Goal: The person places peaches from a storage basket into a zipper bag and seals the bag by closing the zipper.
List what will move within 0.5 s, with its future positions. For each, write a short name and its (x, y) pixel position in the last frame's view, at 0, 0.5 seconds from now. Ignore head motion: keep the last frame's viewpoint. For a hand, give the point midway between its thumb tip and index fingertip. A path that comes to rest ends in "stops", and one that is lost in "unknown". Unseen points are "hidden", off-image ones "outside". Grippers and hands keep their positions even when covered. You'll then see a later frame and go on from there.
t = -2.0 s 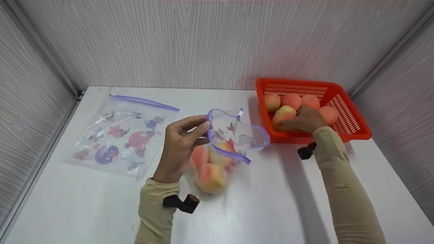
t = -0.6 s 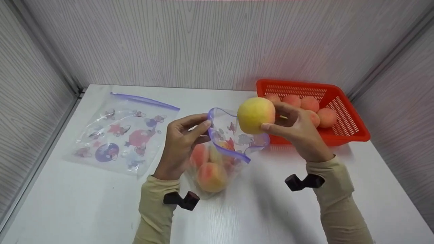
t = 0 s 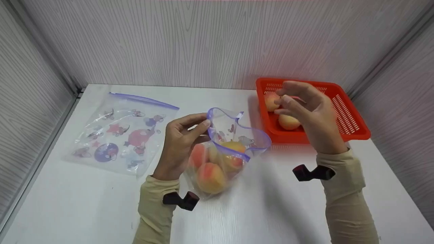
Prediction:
right hand: (280, 91) (296, 86)

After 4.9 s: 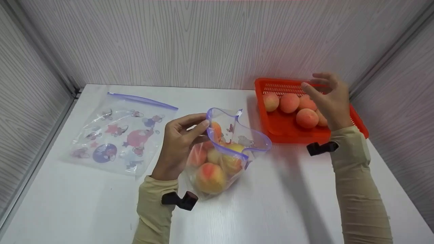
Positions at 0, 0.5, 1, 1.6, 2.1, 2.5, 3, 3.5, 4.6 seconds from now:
pale yellow and pink peach: (307, 119) (306, 119) (306, 119) (304, 124) (305, 115) (308, 97) (291, 90) (257, 113) (202, 155)
right hand: (303, 77) (304, 103) (299, 113) (295, 116) (298, 109) (306, 89) (293, 86) (260, 108) (250, 125)

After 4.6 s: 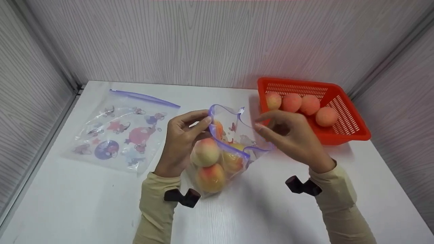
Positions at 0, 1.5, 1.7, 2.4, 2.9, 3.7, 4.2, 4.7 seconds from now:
clear zipper bag with purple seal: (223, 150) (223, 146) (224, 145) (223, 142) (231, 140) (235, 141) (233, 142) (232, 142)
yellow peach: (233, 156) (234, 140) (235, 137) (232, 130) stops
pale yellow and pink peach: (216, 130) hidden hidden (202, 135) (209, 149) (213, 154) (212, 153) (211, 151)
pale yellow and pink peach: (205, 152) (208, 153) (213, 154) (215, 151) (231, 158) (242, 158) (243, 155) (243, 155)
left hand: (209, 113) (204, 111) (206, 116) (194, 108) (182, 101) (190, 108) (184, 109) (186, 109)
right hand: (253, 124) (246, 122) (249, 116) (256, 111) (262, 110) (288, 106) (290, 109) (282, 106)

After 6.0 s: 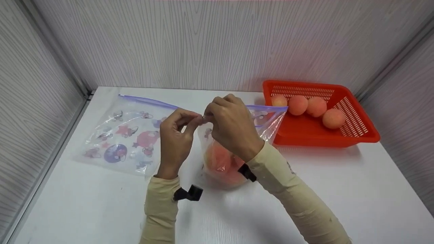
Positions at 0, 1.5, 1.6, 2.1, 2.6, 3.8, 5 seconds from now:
pale yellow and pink peach: (218, 157) (215, 157) (215, 157) (214, 157) (213, 156) (210, 154) (209, 154)
left hand: (199, 114) (190, 112) (190, 111) (186, 111) (182, 110) (176, 110) (179, 108)
right hand: (205, 113) (223, 111) (225, 111) (237, 111) (253, 111) (281, 112) (260, 120)

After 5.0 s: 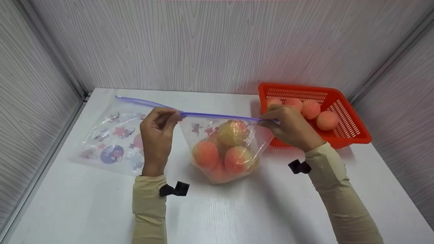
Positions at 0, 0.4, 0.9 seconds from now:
clear zipper bag with purple seal: (226, 146) (225, 143) (233, 134)
yellow peach: (233, 134) (236, 131) (246, 125)
pale yellow and pink peach: (205, 154) (204, 150) (215, 142)
pale yellow and pink peach: (239, 160) (239, 158) (247, 149)
right hand: (255, 121) (256, 115) (252, 98)

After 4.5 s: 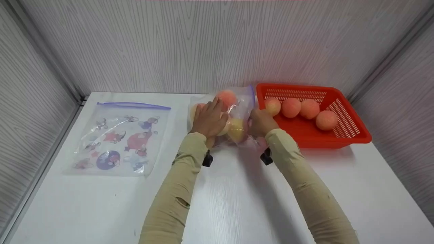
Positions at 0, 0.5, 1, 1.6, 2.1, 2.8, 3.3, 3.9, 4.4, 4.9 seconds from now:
clear zipper bag with purple seal: (227, 117) (227, 117) (226, 117) (226, 118) (226, 119) (226, 119) (225, 119) (225, 119) (224, 120) (225, 127)
yellow peach: (237, 129) (239, 130) (238, 130) (240, 129) (241, 129) (242, 128) hidden hidden (244, 128) (246, 130)
pale yellow and pink peach: (227, 100) (229, 101) (228, 101) (230, 101) (230, 101) (232, 101) (233, 100) (233, 101) (233, 102) (235, 109)
pale yellow and pink peach: (223, 127) hidden hidden hidden hidden hidden hidden (229, 135) (227, 134) (226, 136)
right hand: (247, 121) (249, 121) (247, 119) (250, 121) (249, 118) (233, 117) (230, 119) (231, 119) (237, 112) (250, 114)

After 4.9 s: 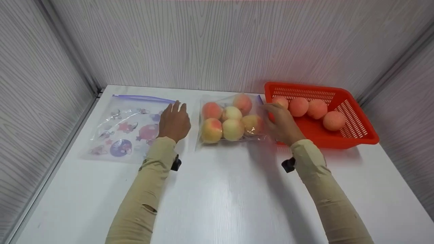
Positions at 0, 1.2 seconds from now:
clear zipper bag with cartoon prints: (134, 128) (136, 143)
left hand: (183, 107) (172, 137)
right hand: (257, 109) (263, 131)

